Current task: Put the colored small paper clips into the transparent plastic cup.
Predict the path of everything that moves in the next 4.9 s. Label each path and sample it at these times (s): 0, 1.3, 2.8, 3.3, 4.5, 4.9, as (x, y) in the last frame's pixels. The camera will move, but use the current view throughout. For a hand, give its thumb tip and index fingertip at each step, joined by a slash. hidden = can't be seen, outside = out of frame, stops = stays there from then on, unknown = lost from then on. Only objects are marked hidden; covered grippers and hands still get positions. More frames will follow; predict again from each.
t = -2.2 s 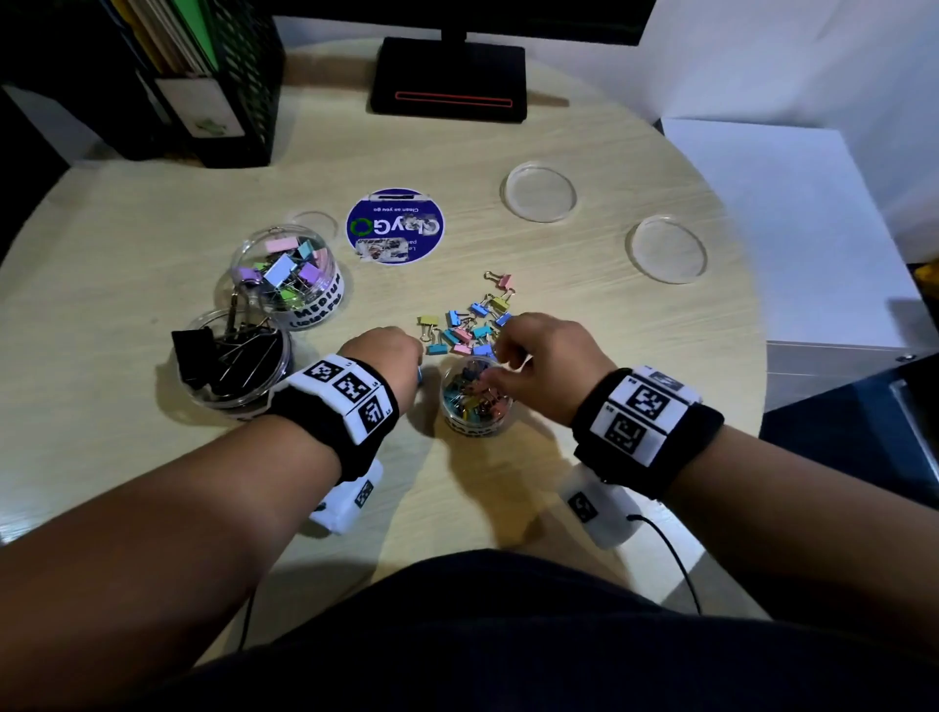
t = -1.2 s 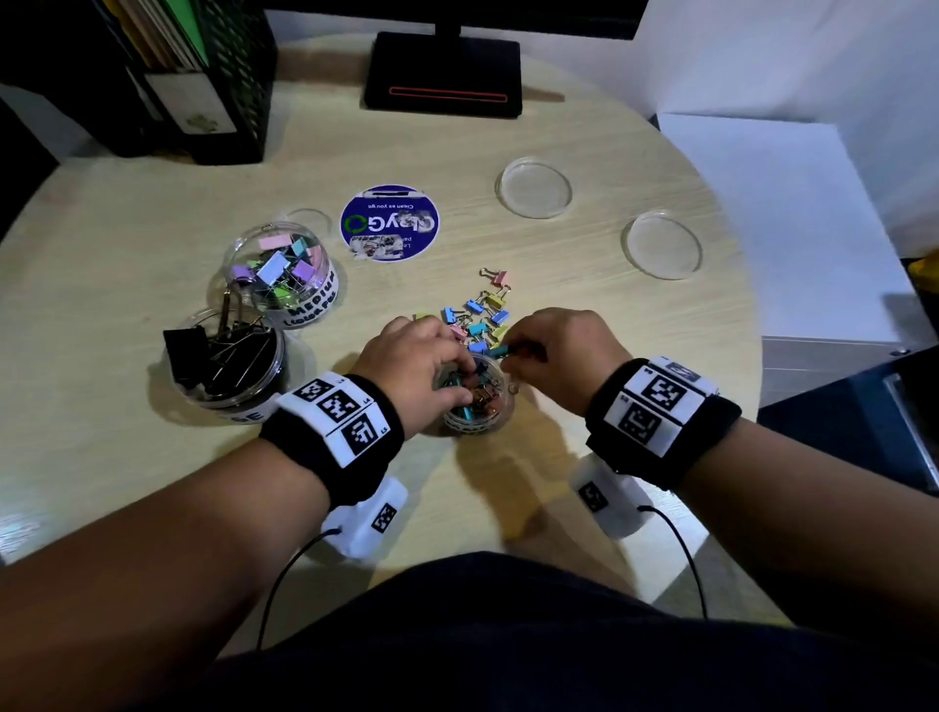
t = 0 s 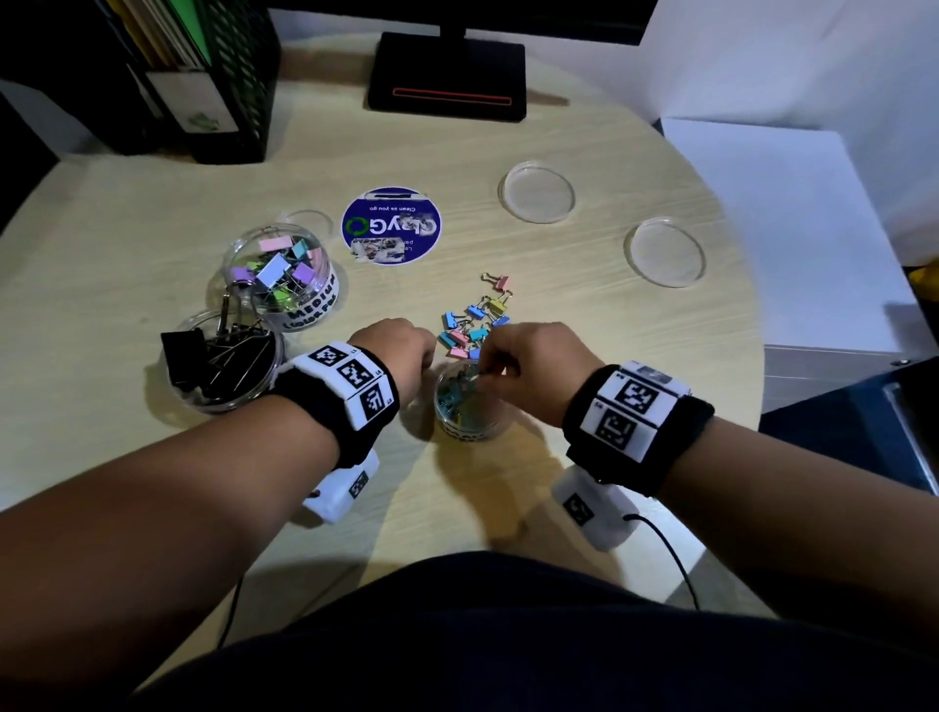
left hand: (416, 372)/(427, 363) (418, 350)/(434, 324) (496, 356)/(497, 342) (461, 347)/(458, 331) (492, 370)/(491, 355) (490, 392)/(486, 360)
right hand: (477, 378)/(483, 366) (551, 357)/(539, 360) (528, 346)/(506, 336) (507, 341)/(504, 336) (529, 337)/(531, 333) (512, 377)/(512, 369)

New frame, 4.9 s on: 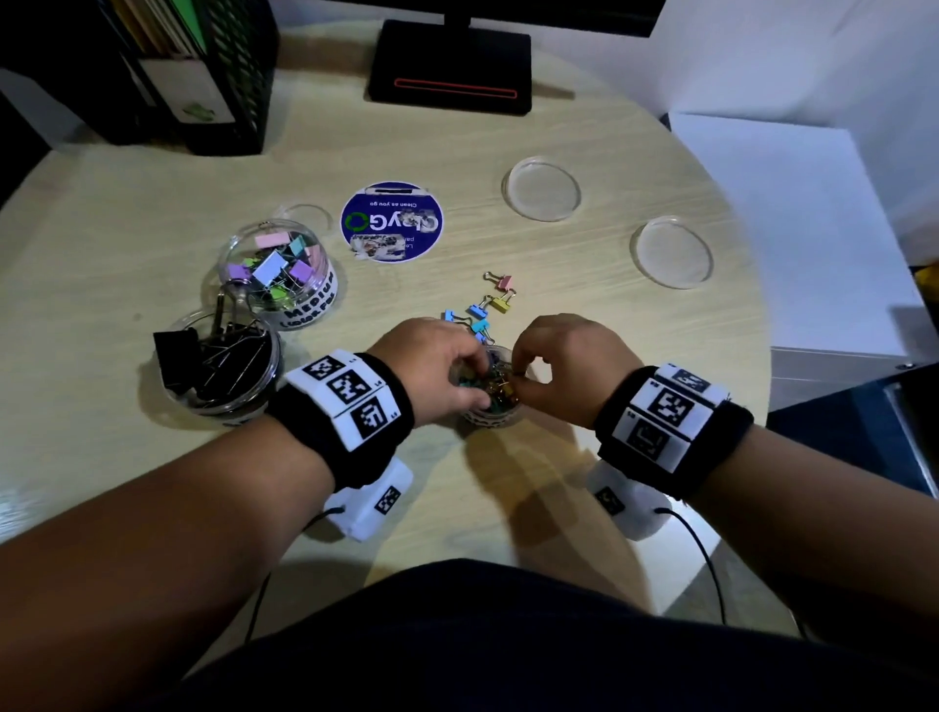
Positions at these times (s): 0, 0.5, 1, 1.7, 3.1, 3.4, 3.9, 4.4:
small blue binder clip: (449, 316) (449, 316) (449, 316) (449, 316) (449, 316) (449, 316) (448, 319) (446, 342)
small pink binder clip: hidden (445, 344) (445, 344) hidden hidden (461, 386) stops
left hand: (492, 396)/(488, 363) (439, 345)/(453, 315) (440, 356)/(447, 345) (490, 392)/(489, 371) (474, 375)/(486, 368) (476, 392)/(483, 365) (438, 333)/(445, 314) (441, 340)/(444, 323)
right hand: (515, 381)/(514, 373) (500, 324)/(481, 315) (510, 361)/(510, 352) (526, 354)/(510, 336) (552, 386)/(542, 380) (503, 357)/(499, 343) (521, 358)/(509, 344) (518, 377)/(530, 370)

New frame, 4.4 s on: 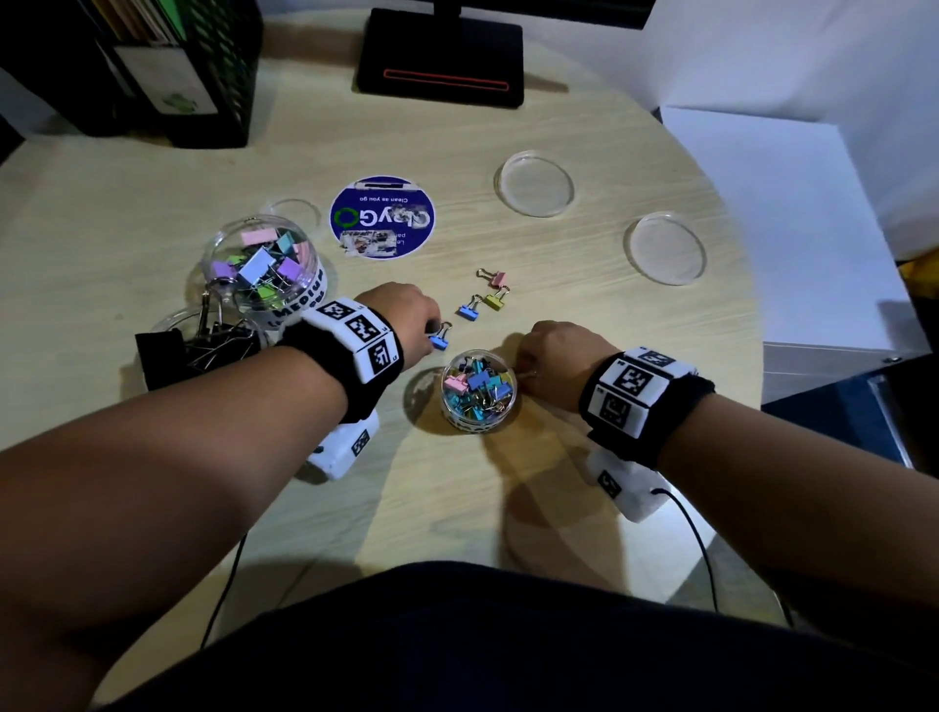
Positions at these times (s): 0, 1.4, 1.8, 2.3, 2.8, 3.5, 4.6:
small clear plastic cup: (478, 391) (478, 391) (478, 391) (478, 387) (471, 387) (476, 371) (475, 372)
small blue binder clip: (439, 341) (462, 365) hidden hidden hidden hidden hidden
left hand: (434, 338)/(437, 321) (473, 375)/(477, 354) (473, 334)/(468, 331) (477, 439)/(494, 343) (478, 427)/(486, 337) (482, 408)/(484, 326) (484, 412)/(481, 329)
right hand: (513, 376)/(524, 368) (513, 357)/(499, 349) (488, 335)/(465, 309) (520, 342)/(506, 338) (489, 391)/(476, 382) (539, 364)/(527, 352) (560, 377)/(565, 375)

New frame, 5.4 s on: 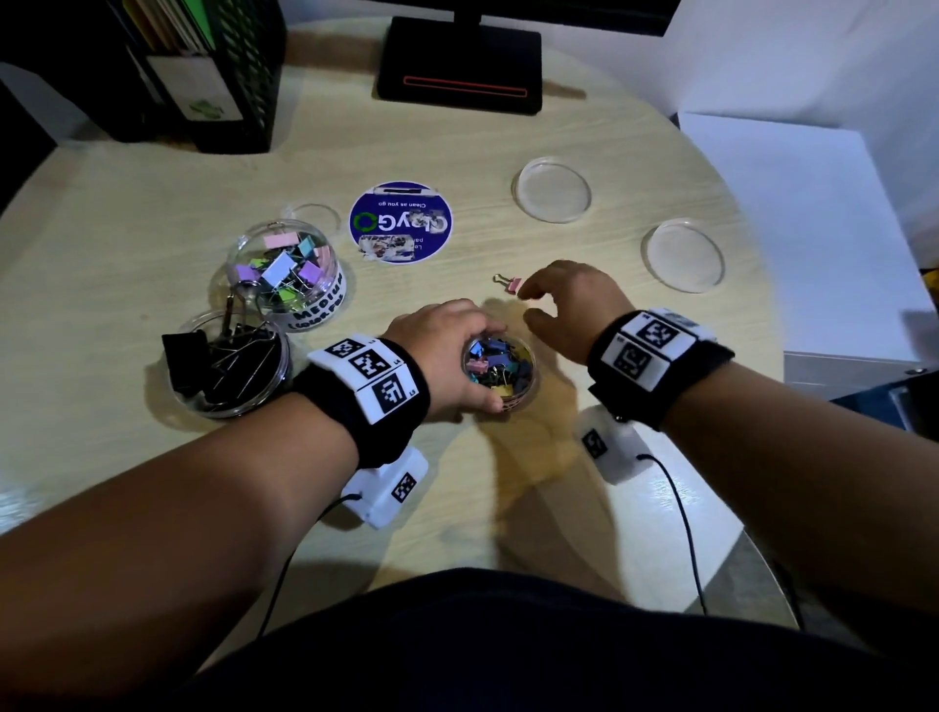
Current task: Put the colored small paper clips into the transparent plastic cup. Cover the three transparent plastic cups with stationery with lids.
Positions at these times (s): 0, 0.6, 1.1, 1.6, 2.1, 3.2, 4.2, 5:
small clear plastic cup: (499, 370) (498, 369) (491, 368) (489, 379) (487, 408) (493, 404) (529, 373) (529, 372)
clear cup of pastel binder clips: (288, 275) (288, 275) (288, 275) (288, 275) (288, 275) (288, 275) (442, 348) (439, 344)
clear cup of black binder clips: (227, 363) (227, 363) (227, 363) (227, 363) (227, 363) (227, 363) (227, 363) (255, 360)
left hand: (504, 410)/(500, 327) (506, 412)/(503, 330) (510, 411)/(505, 331) (499, 422)/(503, 337) (478, 381)/(486, 366) (457, 361)/(473, 345) (446, 379)/(480, 356) (316, 399)/(301, 313)
right hand: (530, 309)/(518, 289) (532, 322)/(525, 325) (519, 376)/(508, 371) (519, 397)/(504, 400) (524, 407)/(488, 389) (535, 413)/(495, 404) (514, 398)/(520, 327) (517, 402)/(532, 342)

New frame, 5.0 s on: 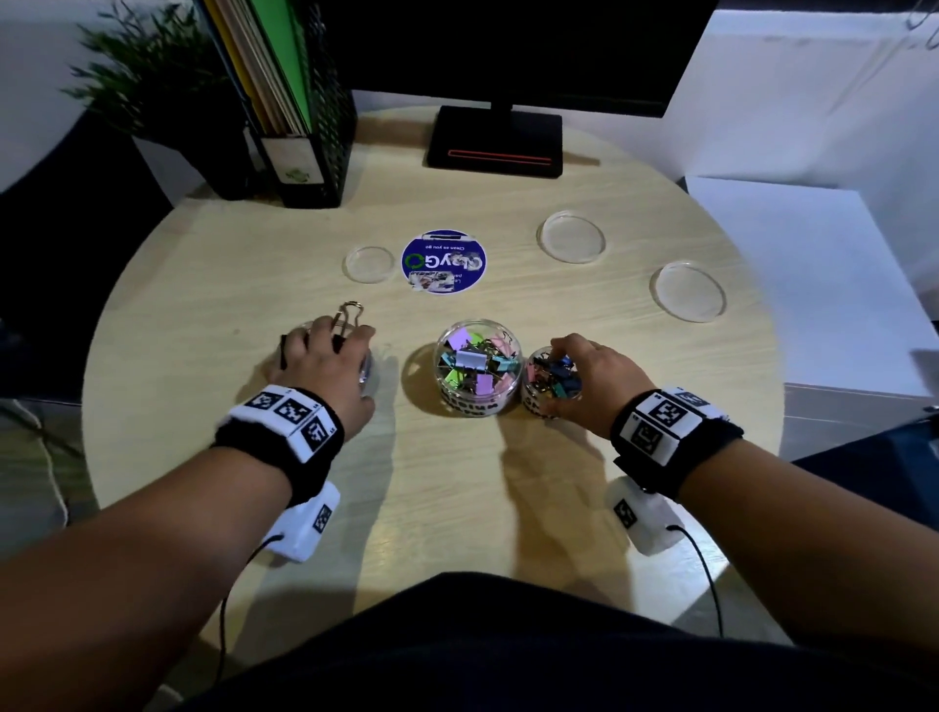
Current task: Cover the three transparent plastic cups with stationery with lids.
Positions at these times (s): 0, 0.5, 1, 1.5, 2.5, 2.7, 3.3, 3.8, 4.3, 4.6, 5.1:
small clear plastic cup: (552, 380) (555, 381) (555, 378) (553, 376) (551, 382) (548, 383) (544, 388) (557, 378) (570, 383) (560, 398) (539, 393)
clear cup of black binder clips: (329, 361) (399, 339) (390, 337) stops
small clear lid: (370, 263) (370, 263) (373, 261) (350, 220) (558, 368) (554, 371) (547, 379) (570, 366) (582, 362) (582, 390) (560, 382)
left hand: (373, 397)/(366, 326) (451, 335)/(434, 301) (364, 289)/(386, 291) (335, 244)/(378, 220) (523, 377)/(538, 359) (511, 377)/(531, 361) (516, 379)/(530, 362) (584, 439)/(562, 381) (585, 429)/(567, 368) (592, 460)/(576, 403) (559, 440)/(535, 378)
right hand: (541, 405)/(554, 356) (545, 411)/(556, 353) (543, 414)/(554, 364) (543, 415)/(558, 332) (554, 404)/(546, 329) (548, 405)/(537, 331) (545, 413)/(531, 344) (546, 412)/(541, 333) (561, 376)/(579, 346) (564, 414)/(545, 348) (544, 419)/(534, 328)

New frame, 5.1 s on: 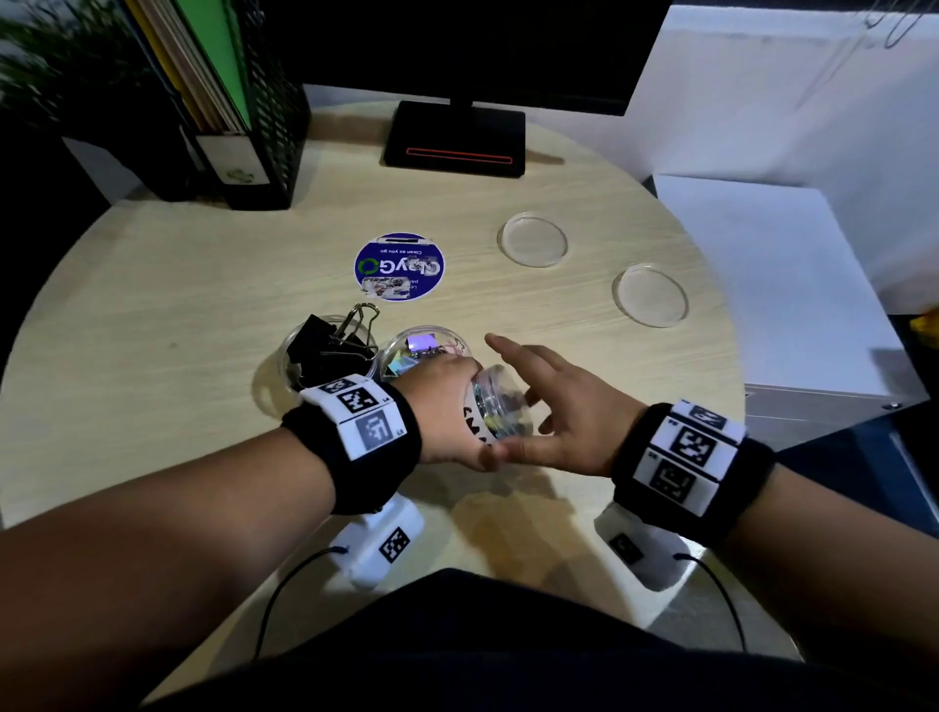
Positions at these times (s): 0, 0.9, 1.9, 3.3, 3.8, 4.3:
small clear plastic cup: (490, 408) (506, 392) stops
small clear lid: (506, 401) (534, 383) (534, 394) (508, 382) stops
large clear lid: (651, 295) (651, 295) (651, 295) (647, 291) (559, 276) (456, 359)
left hand: (508, 460)/(485, 393) (521, 451)/(521, 368) (528, 450)/(529, 397) (468, 405)/(462, 330) (474, 411)/(449, 318) (420, 350)/(415, 318)
right hand: (488, 442)/(479, 342) (513, 422)/(509, 334) (510, 412)/(498, 343) (615, 336)/(627, 302) (575, 304)/(577, 300) (507, 334)/(486, 329)

